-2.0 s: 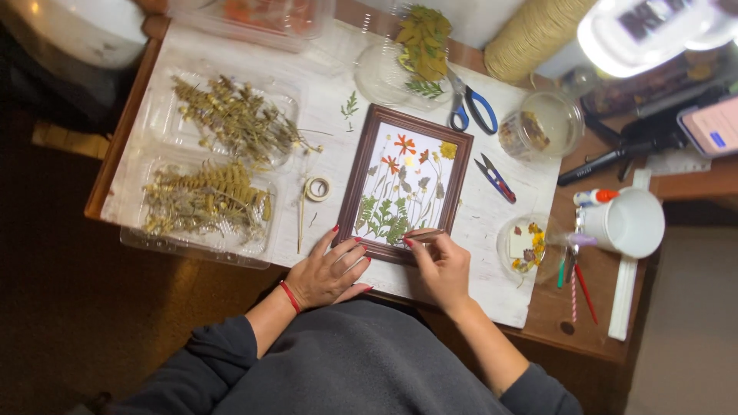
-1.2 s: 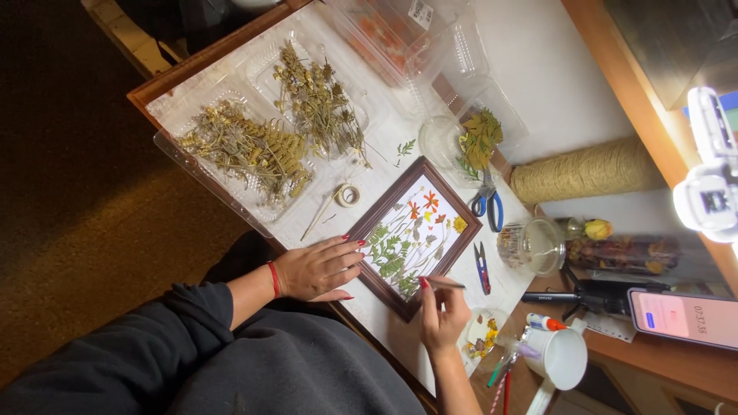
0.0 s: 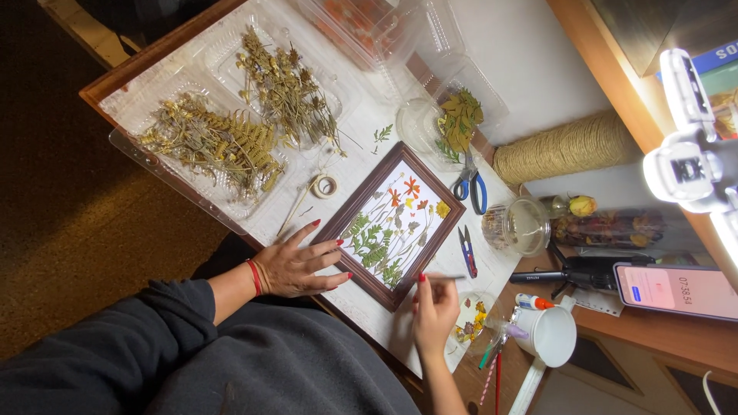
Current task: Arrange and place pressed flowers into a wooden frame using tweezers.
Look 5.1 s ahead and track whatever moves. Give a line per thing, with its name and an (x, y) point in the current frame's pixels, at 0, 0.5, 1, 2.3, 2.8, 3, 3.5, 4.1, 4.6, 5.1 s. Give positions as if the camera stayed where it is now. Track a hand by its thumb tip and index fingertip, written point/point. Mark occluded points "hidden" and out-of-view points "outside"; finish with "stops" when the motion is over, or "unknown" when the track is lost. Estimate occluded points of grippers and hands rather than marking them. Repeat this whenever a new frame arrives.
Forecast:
metal tweezers: (442, 278) (417, 218) (420, 218) (411, 216) (408, 213) (410, 214) (413, 212) (407, 200) (410, 200) (406, 185)
left hand: (331, 290)/(348, 276) (330, 293)/(346, 277) (328, 292)/(345, 277) (331, 288)/(348, 270) (332, 291)/(349, 269) (332, 290)/(349, 270) (333, 289)/(350, 271) (332, 291)/(348, 273) (335, 289)/(351, 271) (312, 288)/(329, 279)
right hand: (425, 280)/(421, 278) (403, 226)/(405, 229) (404, 225)/(404, 229) (398, 224)/(397, 227) (394, 223)/(395, 224) (395, 221)/(398, 222) (397, 219)/(398, 222) (394, 209)/(400, 208) (399, 208)/(402, 206) (393, 191)/(393, 192)

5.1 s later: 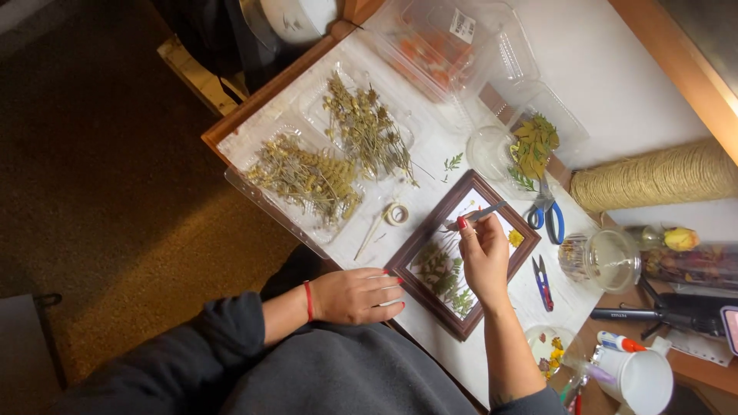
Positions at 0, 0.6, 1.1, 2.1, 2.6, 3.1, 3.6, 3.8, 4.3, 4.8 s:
metal tweezers: (475, 216) (523, 214) (599, 211) (581, 130) (571, 126) (559, 112) (558, 114) (555, 113) (555, 117) (567, 123)
left hand: (384, 313)/(401, 305) (375, 261)/(369, 258) (406, 169)/(406, 165) (391, 192)/(393, 184) (391, 201)/(397, 190) (392, 202)/(396, 191) (391, 203)/(395, 192) (392, 204)/(396, 194) (394, 203)/(399, 191) (396, 205)/(397, 199)
right hand: (463, 221)/(462, 222) (507, 216)/(507, 216) (583, 209)/(586, 207) (584, 132)/(591, 133) (574, 129)/(582, 130) (555, 119)/(565, 120) (557, 118)/(560, 123) (553, 118)/(560, 120) (555, 120)/(557, 126) (570, 124)/(570, 129)

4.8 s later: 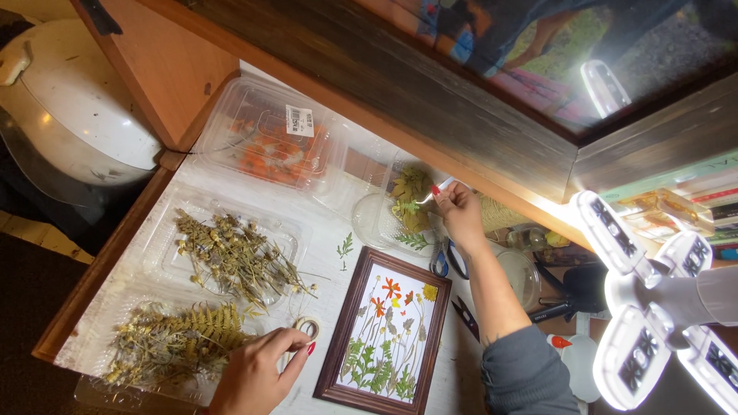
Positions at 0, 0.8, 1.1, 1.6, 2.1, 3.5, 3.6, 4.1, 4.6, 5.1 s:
metal tweezers: (436, 191) (410, 399) (433, 393) (424, 408) (433, 406) (386, 382) (386, 382) (387, 385) (385, 387) (439, 396)
small green pressed leaf sprig: (407, 207) (363, 390) (364, 366) (381, 382) (384, 389) (351, 395) (350, 395) (350, 396) stops
left hand: (303, 352)/(302, 342) (338, 389)/(355, 381) (354, 385)/(362, 360) (367, 396)/(372, 369) (356, 396)/(361, 366) outside outside outside outside outside
right hand: (438, 192)/(440, 197) (393, 399)/(397, 397) (420, 395)/(417, 383) (412, 407)/(409, 397) (420, 403)/(417, 398) (371, 391)/(377, 390) (371, 390)/(376, 388) (372, 390)/(376, 388) (370, 394)/(376, 390) (425, 399)/(428, 394)

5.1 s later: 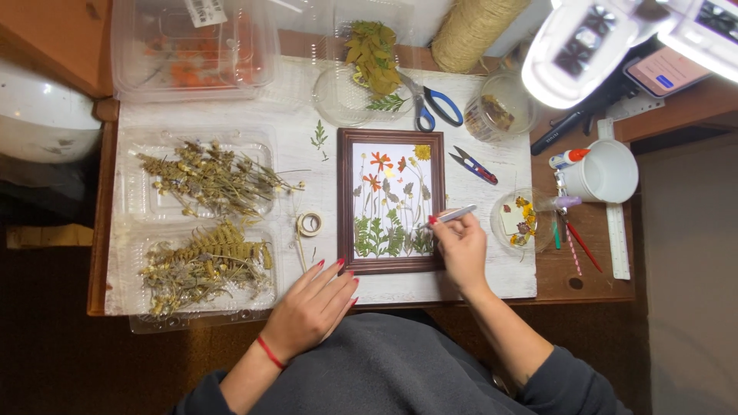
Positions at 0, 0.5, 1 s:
metal tweezers: (447, 217) (503, 225) (497, 221)
left hand: (352, 303)/(355, 277) (361, 321)/(350, 307) (363, 315)/(353, 303)
right hand: (435, 223)/(438, 219) (495, 225)/(498, 225) (488, 222)/(491, 218)

